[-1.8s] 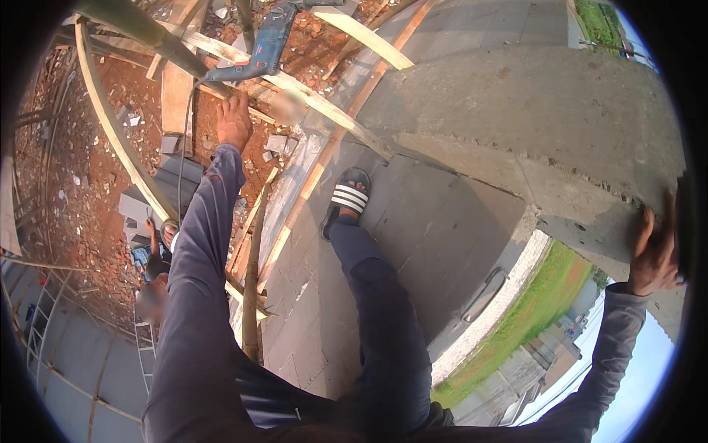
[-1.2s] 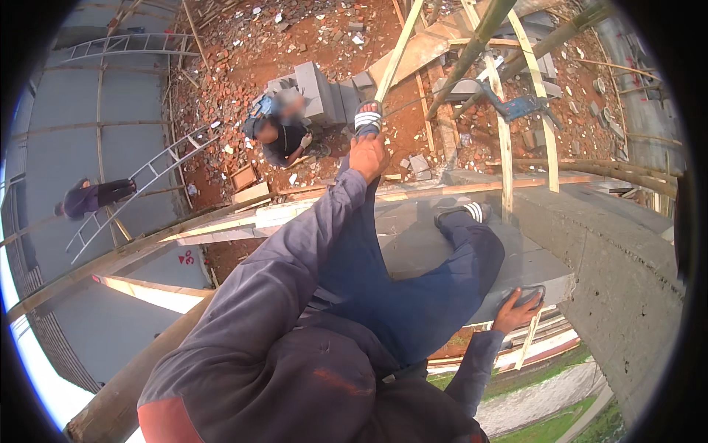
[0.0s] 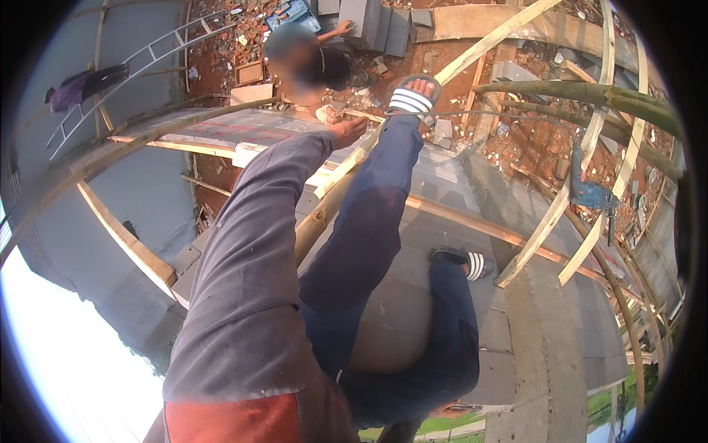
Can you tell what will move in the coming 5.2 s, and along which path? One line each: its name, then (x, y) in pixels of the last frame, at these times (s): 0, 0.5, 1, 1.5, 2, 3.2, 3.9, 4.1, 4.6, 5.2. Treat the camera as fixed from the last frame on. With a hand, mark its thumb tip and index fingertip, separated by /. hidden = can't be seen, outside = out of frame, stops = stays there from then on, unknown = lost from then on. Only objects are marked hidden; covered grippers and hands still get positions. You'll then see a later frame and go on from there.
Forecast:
short steel rebar rod: hidden (329, 105) (532, 243) (479, 416) (490, 392) (493, 394) (496, 380) stops
short steel rebar rod: hidden (333, 106) (529, 246) (469, 417) (475, 408) (478, 404) (481, 391) stops
rectangular steel wire stirrup: (462, 408) (462, 408) (462, 408) (462, 408) (462, 408) (462, 408) (462, 408) (462, 408) (460, 410) (439, 402)
left hand: (348, 134)/(364, 126) (318, 120)/(319, 111) (566, 229)/(566, 237) (473, 420)/(471, 414) (491, 396)/(490, 387) (492, 396)/(490, 390) (496, 383)/(501, 378) (497, 382)/(503, 375) (461, 382)/(466, 372) (445, 370)/(449, 362)
right hand: (461, 398)/(473, 408) (459, 397)/(474, 408) (460, 417)/(476, 415) (445, 420)/(448, 409) (460, 409)/(464, 398) (468, 403)/(473, 393) (477, 388)/(473, 382) (475, 388)/(472, 385) (476, 387)/(472, 386) (481, 381)/(477, 382)

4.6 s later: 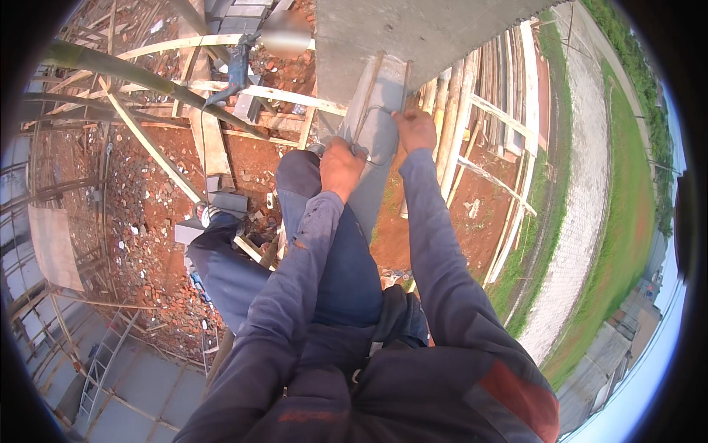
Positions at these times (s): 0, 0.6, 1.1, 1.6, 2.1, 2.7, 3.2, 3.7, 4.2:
short steel rebar rod: (403, 104) (402, 101) (404, 104) (399, 104) (400, 105) (412, 100) (413, 97) (422, 87) hidden
rectangular steel wire stirrup: (376, 136) (370, 172) (370, 185) (370, 191) stops
left hand: (357, 148)/(345, 146) (349, 171)/(344, 169) (350, 182)/(344, 182) (360, 128)/(346, 128) (370, 130)/(364, 130) (377, 119)/(371, 119) (159, 240)/(170, 242) (250, 282)/(244, 278) (229, 282)/(228, 276)
right hand: (394, 115)/(404, 118) (387, 112)/(402, 113) (388, 113)/(406, 112) (391, 120)/(403, 114) (391, 121)/(400, 114) (402, 114)/(414, 107) (401, 104)/(422, 102) (421, 97)/(441, 94) (423, 124)/(438, 122)

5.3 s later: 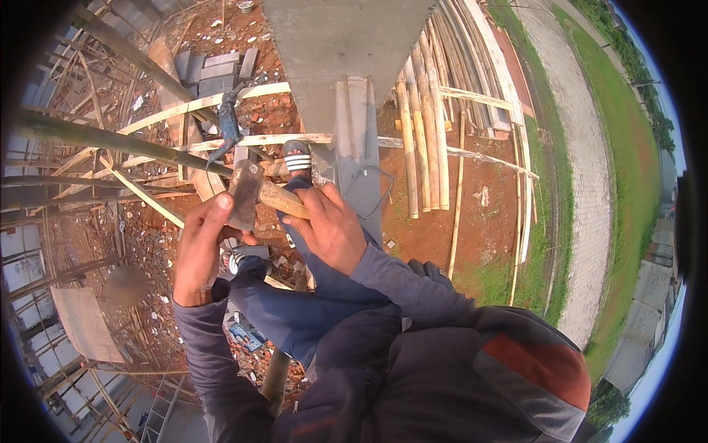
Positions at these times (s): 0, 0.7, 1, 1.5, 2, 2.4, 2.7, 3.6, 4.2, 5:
rectangular steel wire stirrup: (368, 192) (368, 192) (366, 213) (371, 224) (365, 226) stops
hatchet with wooden handle: (271, 197) (264, 203) (248, 230) (246, 253) (256, 255) (260, 234) (300, 171) (311, 184) (310, 189) (308, 165)
left hand: (245, 206)/(253, 203) (285, 227)/(284, 228) (275, 239)/(274, 238) (271, 260)/(271, 260) (278, 263)/(281, 270) (280, 246)/(283, 254) (277, 189)/(268, 181) (284, 182)/(282, 168) (281, 179)/(280, 166) (282, 172)/(279, 160)
right hand: (291, 221)/(295, 193) (376, 175)/(373, 161) (374, 194)/(368, 184) (371, 214)/(368, 205) (352, 127)/(361, 120) (347, 123)/(358, 121) (340, 119)/(346, 121) stops

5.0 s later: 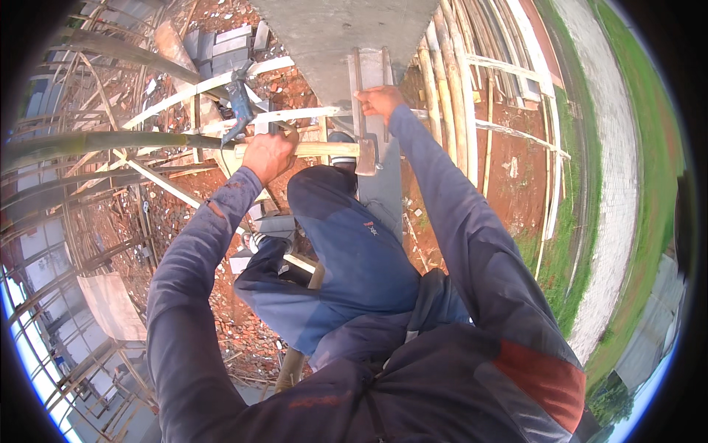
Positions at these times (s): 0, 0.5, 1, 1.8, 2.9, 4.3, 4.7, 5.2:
hatchet with wooden handle: (322, 150) (330, 176) (338, 183) (320, 155) (319, 147) (330, 152) (337, 186) (325, 144)
left hand: (293, 159)/(290, 146) (298, 161)/(298, 148) (304, 166)/(307, 149) (289, 158)/(290, 145) (289, 157)/(289, 145) (297, 160)/(297, 149) (299, 174)/(300, 162) (297, 150)/(293, 144)

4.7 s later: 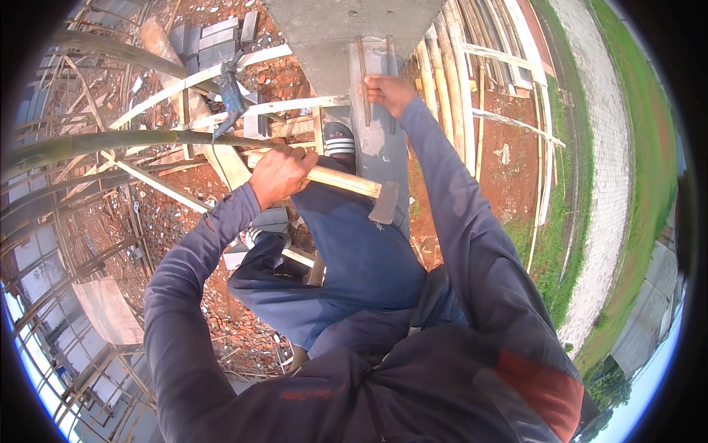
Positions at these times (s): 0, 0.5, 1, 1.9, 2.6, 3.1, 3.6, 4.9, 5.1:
hatchet with wooden handle: (340, 179) (325, 136) (344, 187) (341, 167) (334, 153) (333, 147) (352, 204) (308, 123) (341, 182)
left hand: (299, 169)/(300, 156) (295, 143)/(292, 137) (307, 170)/(307, 158) (306, 166)/(306, 157) (299, 159)/(301, 150) (301, 161)/(303, 152) (315, 175)/(313, 168) (292, 155)/(289, 146) (308, 176)/(308, 164)

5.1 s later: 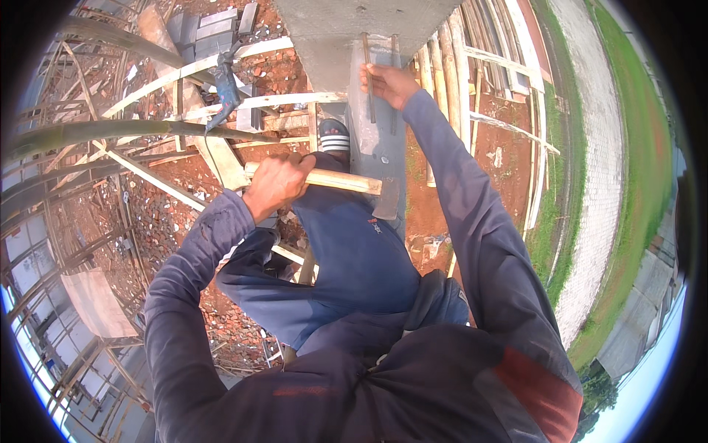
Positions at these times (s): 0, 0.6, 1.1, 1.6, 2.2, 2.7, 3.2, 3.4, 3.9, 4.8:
hatchet with wooden handle: (337, 181) (328, 181) (327, 163) (317, 129) (317, 130) (320, 125) (337, 160) (340, 182) (329, 150) (243, 197)
left hand: (304, 173)/(305, 161) (293, 166)/(299, 153) (286, 161)/(290, 148) (279, 134)/(280, 120) (285, 140)/(285, 127) (287, 138)/(287, 126) (298, 144)/(300, 133) (298, 167)/(306, 156) (295, 143)/(297, 130) (266, 209)/(268, 215)
right hand: (368, 63)/(358, 66) (361, 56)/(350, 67) (359, 55)/(353, 68) (363, 50)/(355, 64) (362, 50)/(354, 62) (364, 48)/(356, 61) (364, 48)/(357, 61) (363, 47)/(357, 61) (362, 48)/(357, 62) (330, 121)/(342, 116)

